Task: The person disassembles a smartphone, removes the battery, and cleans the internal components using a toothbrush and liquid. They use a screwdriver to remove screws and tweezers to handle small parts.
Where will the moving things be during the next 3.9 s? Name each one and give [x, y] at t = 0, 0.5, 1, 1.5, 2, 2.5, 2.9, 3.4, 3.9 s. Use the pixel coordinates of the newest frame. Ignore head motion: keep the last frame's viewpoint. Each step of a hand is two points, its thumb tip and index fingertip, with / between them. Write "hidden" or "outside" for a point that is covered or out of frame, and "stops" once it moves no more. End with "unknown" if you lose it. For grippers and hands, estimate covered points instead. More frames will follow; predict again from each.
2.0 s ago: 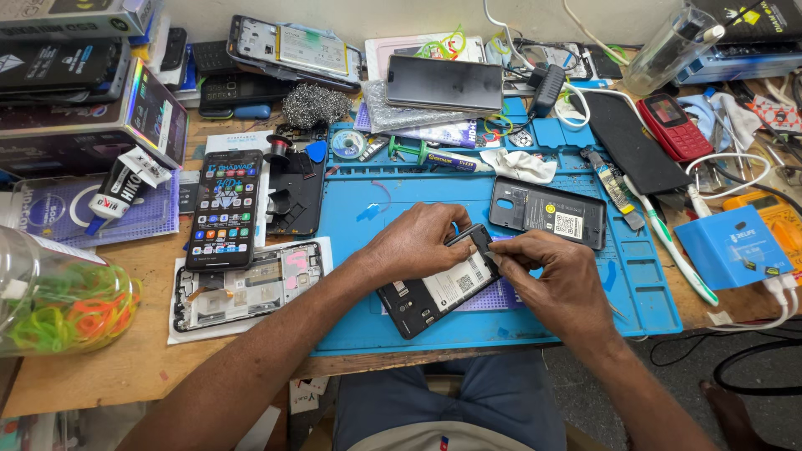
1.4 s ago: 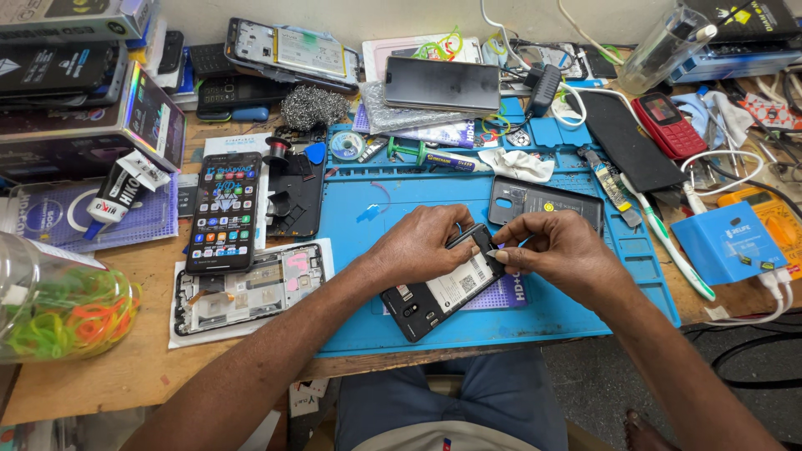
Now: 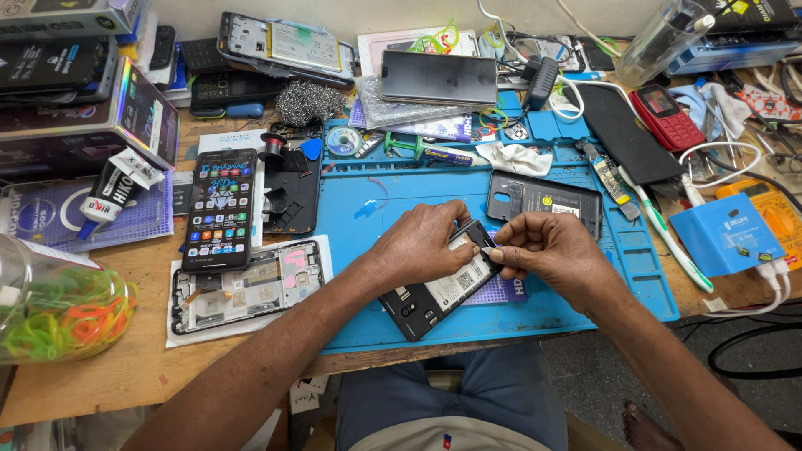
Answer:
right hand: [500, 254]/[498, 243] [501, 256]/[497, 244] [501, 260]/[497, 248] [509, 262]/[503, 241] [487, 247]/[479, 221] [479, 253]/[476, 207] [517, 240]/[519, 192] [575, 214]/[576, 178] [489, 266]/[496, 235]

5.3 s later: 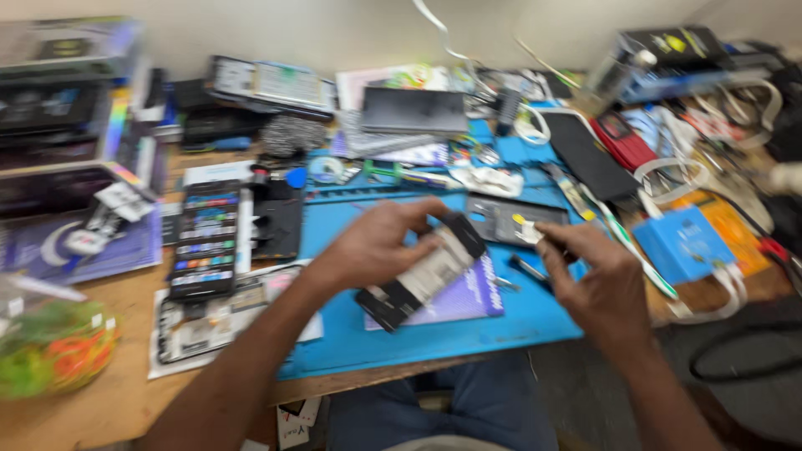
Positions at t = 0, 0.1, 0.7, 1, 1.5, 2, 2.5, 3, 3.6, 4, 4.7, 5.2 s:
black smartphone with open back and white label: [421, 272] [409, 252] [428, 221] [436, 227] [441, 239] [440, 240] [441, 241] [443, 240] [449, 246] stops
flat metal pry blade: [570, 192] [570, 192] [570, 192] [570, 192] [577, 181] [581, 207] [568, 209] [565, 206] [517, 209] [533, 172] [502, 189] [493, 182]
left hand: [446, 242]/[454, 212] [425, 231]/[426, 206] [423, 200]/[422, 190] [436, 211]/[432, 194] [457, 237]/[441, 207] [459, 239]/[443, 213] [460, 240]/[446, 215] [460, 240]/[447, 216] [464, 245]/[454, 223] [467, 249]/[458, 223] stops
right hand: [540, 245]/[542, 222] [580, 252]/[578, 230] [628, 258]/[628, 239] [611, 227]/[609, 211] [610, 215]/[603, 184] [520, 240]/[529, 215] [508, 238]/[518, 214] [507, 236]/[517, 217] [507, 242]/[525, 228] [505, 236]/[511, 217] [497, 232]/[521, 219] [487, 226]/[516, 211]

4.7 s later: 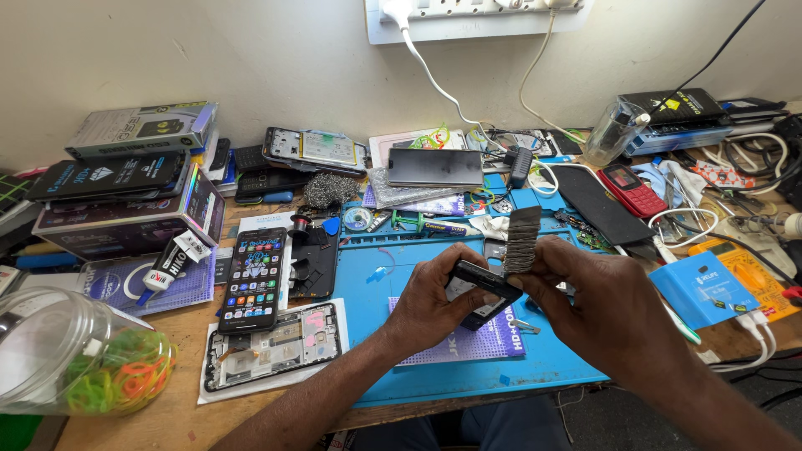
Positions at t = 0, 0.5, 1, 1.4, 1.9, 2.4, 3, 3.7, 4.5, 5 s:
flat metal pry blade: [521, 242] [514, 236] [532, 230] [528, 240] [499, 225] [507, 213] [517, 224] [522, 221] [586, 255] [596, 259]
right hand: [521, 280]/[542, 269] [511, 275]/[537, 262] [525, 277]/[539, 264] [523, 280]/[540, 269] [511, 273]/[522, 253] [512, 278]/[514, 276] [506, 286]/[505, 275] [512, 283]/[505, 277] [531, 287]/[531, 279] [544, 285]/[542, 268]

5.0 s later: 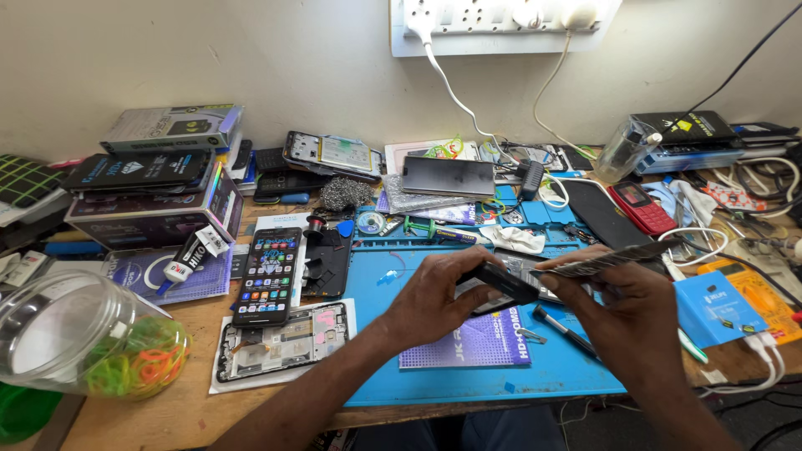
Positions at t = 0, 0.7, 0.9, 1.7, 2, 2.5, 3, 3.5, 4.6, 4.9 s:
black smartphone with open back and white label: [499, 287] [501, 293] [500, 295] [501, 299] [485, 308] [454, 313] [456, 315] [456, 314] [474, 315] [473, 317]
flat metal pry blade: [604, 259] [579, 263] [575, 264] [564, 253] [576, 287] [571, 320] [573, 325] [547, 319] [525, 282] [516, 280]
left hand: [497, 291]/[500, 263] [493, 298]/[501, 273] [493, 299]/[500, 277] [498, 303]/[503, 284] [492, 311]/[498, 293] [479, 314]/[486, 312] stops
right hand: [551, 283]/[550, 267] [526, 288]/[524, 272] [523, 288]/[522, 270] [523, 281]/[524, 266] [534, 311]/[536, 295] [529, 328]/[530, 317] [531, 332]/[532, 322] [526, 328]/[522, 316] [514, 322]/[518, 314] [513, 321]/[508, 306]

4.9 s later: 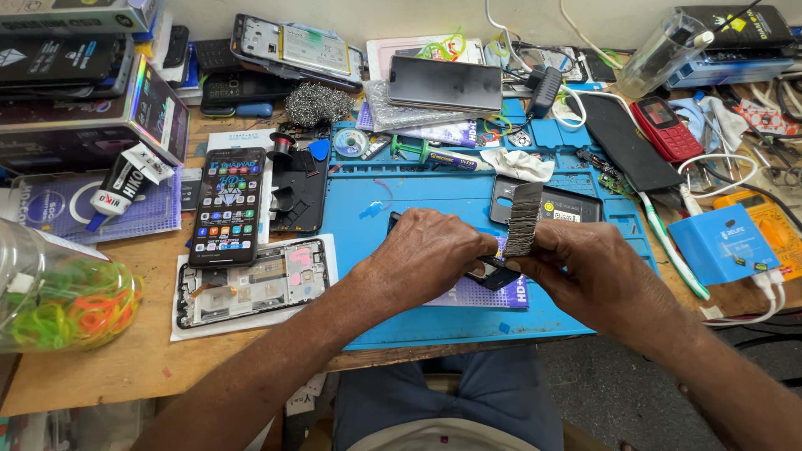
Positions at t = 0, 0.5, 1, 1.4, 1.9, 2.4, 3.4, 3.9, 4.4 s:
black smartphone with open back and white label: [466, 258] [466, 263] [470, 263] [470, 263] [472, 261] [448, 246] [450, 270] stops
flat metal pry blade: [523, 220] [489, 251] [483, 227] [488, 229] [500, 227] [600, 241] stops
small black plastic phone board cover: hidden hidden hidden hidden hidden hidden [496, 220] [506, 224] [591, 222]
left hand: [474, 260]/[479, 254] [480, 262]/[478, 254] [475, 259]/[475, 255] [470, 254]/[459, 253] [476, 264]/[473, 254] [464, 226]/[469, 211] [474, 233]/[475, 227] [473, 238]/[474, 224] [474, 243]/[481, 225]
right hand: [515, 266]/[510, 249] [519, 277]/[518, 261] [507, 270]/[509, 259] [507, 268]/[504, 255] [514, 270]/[505, 257] [602, 259]/[615, 224] [497, 247]/[504, 220] [511, 235]/[508, 220] [602, 228]/[600, 214]

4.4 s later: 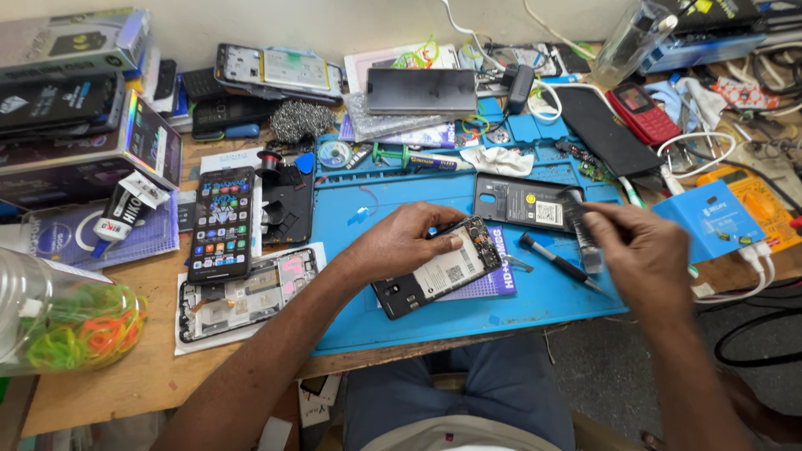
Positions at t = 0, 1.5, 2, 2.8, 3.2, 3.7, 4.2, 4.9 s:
small black plastic phone board cover: [578, 215] [597, 238] stops
black and silver precision screwdriver: [560, 263] [560, 263] [560, 263] [530, 251] [574, 249] [537, 296] [500, 342] [517, 331]
left hand: [463, 243]/[470, 225] [457, 310]/[457, 244] [457, 310]/[457, 245] [453, 318]/[466, 239] [458, 308]/[460, 243] [456, 307]/[456, 247] [453, 303]/[454, 251] [451, 301]/[448, 255]
right hand: [591, 221]/[590, 207] [492, 288]/[480, 273] [483, 274]/[483, 261] [552, 280]/[545, 251] [568, 260]/[567, 241] [530, 309]/[555, 292] [497, 355]/[495, 346] [510, 335]/[505, 313]

